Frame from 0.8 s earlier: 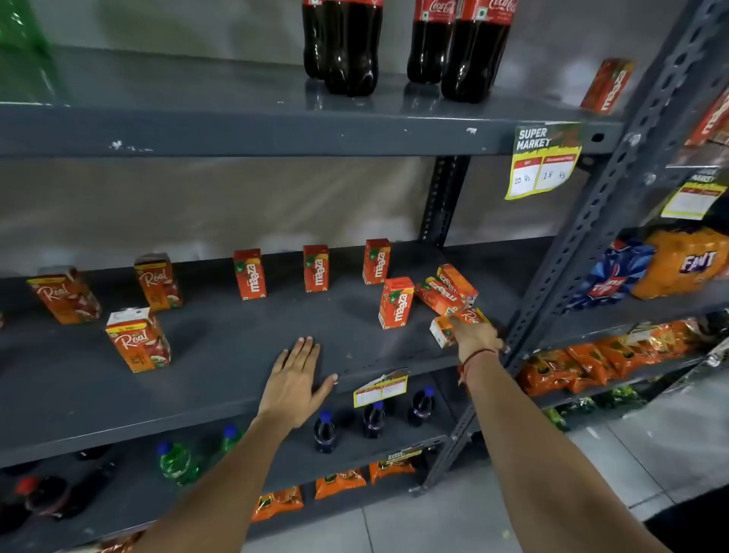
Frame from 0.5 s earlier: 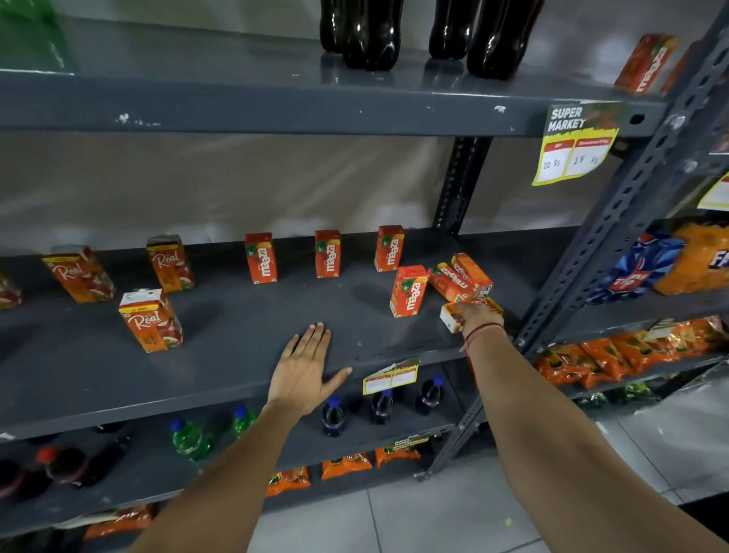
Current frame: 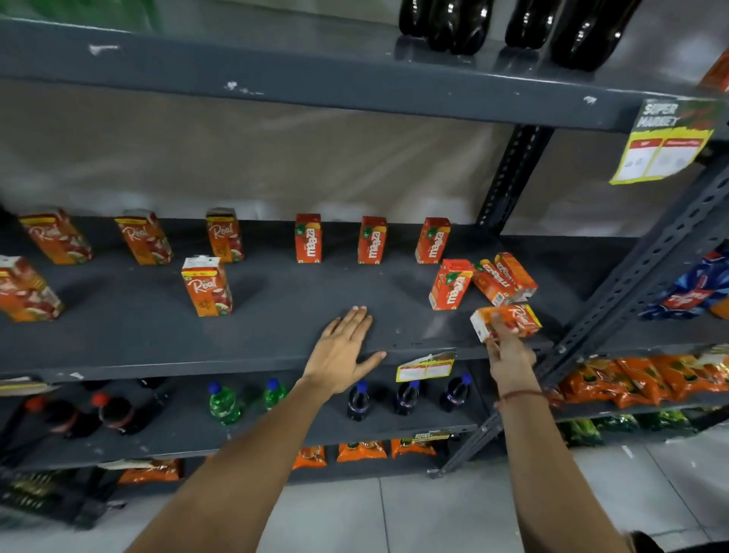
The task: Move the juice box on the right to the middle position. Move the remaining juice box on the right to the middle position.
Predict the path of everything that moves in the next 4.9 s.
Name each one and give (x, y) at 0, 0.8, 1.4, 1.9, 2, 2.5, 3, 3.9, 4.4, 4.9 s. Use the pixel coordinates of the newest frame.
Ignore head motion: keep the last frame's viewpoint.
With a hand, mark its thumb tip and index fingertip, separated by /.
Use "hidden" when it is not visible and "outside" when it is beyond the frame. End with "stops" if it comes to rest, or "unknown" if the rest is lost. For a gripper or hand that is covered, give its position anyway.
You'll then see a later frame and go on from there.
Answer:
orange Real juice box: (506, 322) (135, 291) (126, 289) stops
red Maaza juice box: (493, 283) (493, 283) (493, 283) (493, 283) (493, 283) (489, 278) (489, 288) (423, 271) (403, 284) (403, 284)
left hand: (385, 350)/(366, 310) (118, 354)/(108, 346) (122, 357)/(115, 345) (309, 343)/(305, 328) (345, 343)/(336, 326) (378, 335)/(358, 318) (377, 335)/(356, 320) (388, 341)/(360, 312) (386, 351)/(359, 315) (384, 352)/(356, 318)
right hand: (496, 320)/(505, 326) (116, 319)/(144, 283) (143, 329)/(160, 298) (369, 320)/(374, 312) (420, 319)/(424, 314) (482, 276)/(504, 265) (478, 283)/(501, 279) (403, 279)/(428, 277) (413, 305)/(429, 299) (508, 287)/(530, 274)

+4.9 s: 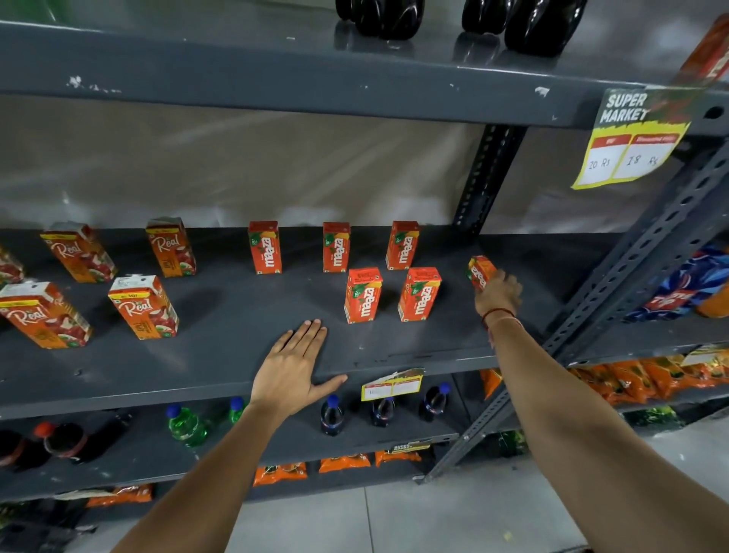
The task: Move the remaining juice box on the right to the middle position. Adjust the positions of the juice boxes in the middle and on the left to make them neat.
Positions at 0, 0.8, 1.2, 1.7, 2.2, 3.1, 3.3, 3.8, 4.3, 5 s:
red Maaza juice box: (362, 295) (362, 295) (362, 295) (362, 295) (361, 294) (342, 297) (341, 296) (334, 297) stops
red Maaza juice box: (483, 273) (424, 307) (288, 293) (280, 300) (279, 299) (261, 300) (259, 300) stops
left hand: (342, 372)/(315, 333) (324, 374)/(299, 340) (287, 382)/(266, 348) (282, 352)/(256, 331) (299, 323)/(275, 321) (286, 324)/(260, 324) (286, 326)/(260, 323) (109, 359)/(85, 349) (83, 336)/(51, 339) (76, 341)/(42, 342)
right hand: (480, 292)/(503, 277) (391, 331)/(408, 309) (276, 324)/(295, 295) (318, 327)/(328, 314) (341, 314)/(368, 306) (322, 316)/(355, 304) (319, 319)/(355, 305) (208, 349)/(232, 335) (127, 331)/(170, 323) (126, 338)/(168, 330)

